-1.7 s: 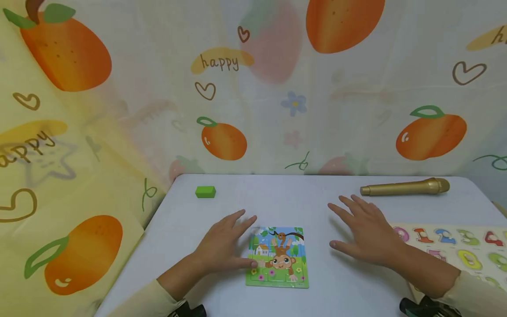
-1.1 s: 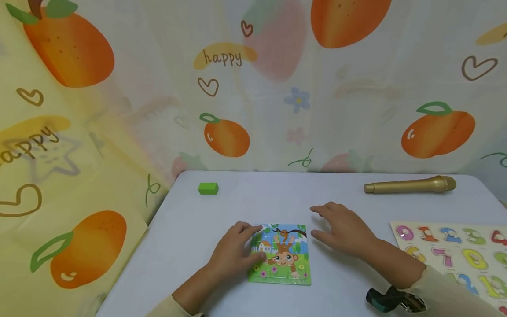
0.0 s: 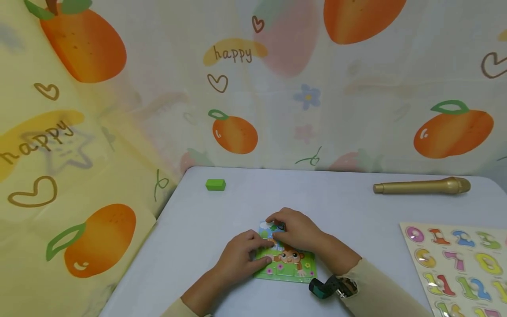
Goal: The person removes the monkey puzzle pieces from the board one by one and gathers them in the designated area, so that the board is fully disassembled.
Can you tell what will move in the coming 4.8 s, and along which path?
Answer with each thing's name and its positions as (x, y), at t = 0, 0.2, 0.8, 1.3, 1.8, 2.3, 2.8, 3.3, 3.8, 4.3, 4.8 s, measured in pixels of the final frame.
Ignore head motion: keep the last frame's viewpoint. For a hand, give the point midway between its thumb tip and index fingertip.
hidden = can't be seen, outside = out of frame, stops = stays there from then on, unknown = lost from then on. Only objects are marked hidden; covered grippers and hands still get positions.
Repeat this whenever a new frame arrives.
jigsaw piece with sky and green leaves: (269, 231) (269, 231) (270, 231) (270, 231) (270, 230) (270, 229) (289, 218) (311, 223) (330, 225) stops
right hand: (265, 227) (264, 227) (266, 227) (267, 228) (265, 227) (265, 218) (282, 207) (303, 212) (320, 217) (315, 219) (314, 225)

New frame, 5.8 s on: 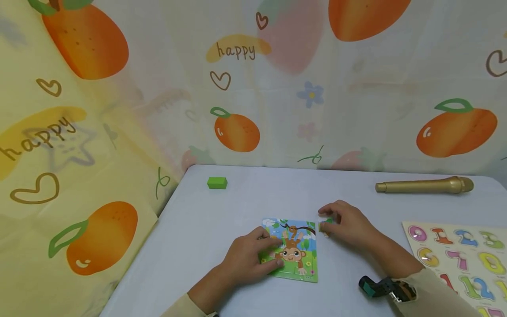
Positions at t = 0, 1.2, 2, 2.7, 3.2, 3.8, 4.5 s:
right hand: (314, 218) (274, 225) (277, 229) (282, 230) (283, 229) (279, 227) (276, 225)

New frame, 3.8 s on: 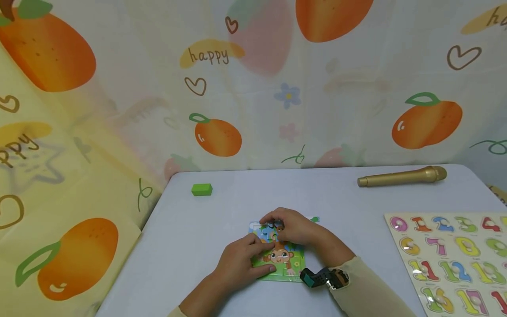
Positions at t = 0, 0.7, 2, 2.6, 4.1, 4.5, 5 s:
jigsaw piece with monkey tail: (273, 232) (272, 231) (301, 221) (330, 223) (337, 224) stops
left hand: (271, 256) (270, 255) (270, 255) (270, 255) (271, 255) (281, 257) (284, 257)
right hand: (266, 229) (262, 227) (294, 215) (321, 217) (329, 208) (320, 209) (298, 216)

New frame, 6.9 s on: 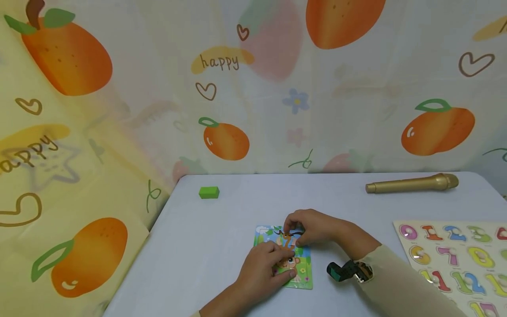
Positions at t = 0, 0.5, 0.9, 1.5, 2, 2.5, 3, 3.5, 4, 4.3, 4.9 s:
jigsaw piece with brown branch: (297, 236) (296, 235) (294, 235) (298, 238) (321, 227) (357, 225) (374, 228) stops
right hand: (286, 238) (286, 238) (286, 233) (291, 235) (314, 226) (348, 225) (365, 228) stops

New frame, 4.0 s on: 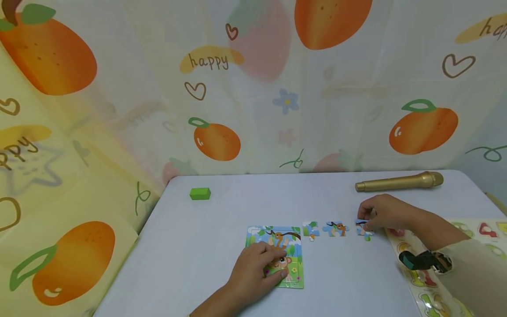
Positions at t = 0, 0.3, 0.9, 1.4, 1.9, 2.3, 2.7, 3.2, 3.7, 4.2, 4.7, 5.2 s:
left hand: (282, 262) (282, 262) (274, 257) (253, 251) (251, 259) (251, 258) (250, 259) stops
right hand: (355, 226) (355, 226) (354, 224) (345, 222) (310, 225) (273, 240) (254, 247) (253, 252) (256, 250) stops

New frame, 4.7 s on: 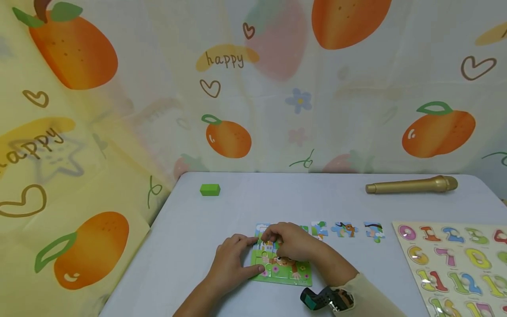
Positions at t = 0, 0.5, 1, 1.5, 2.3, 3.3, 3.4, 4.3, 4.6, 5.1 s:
jigsaw piece with house and grass: (268, 249) (268, 248) (268, 248) (267, 246) (287, 237) (321, 248) stops
right hand: (267, 247) (264, 245) (264, 244) (265, 239) (287, 229) (316, 242) stops

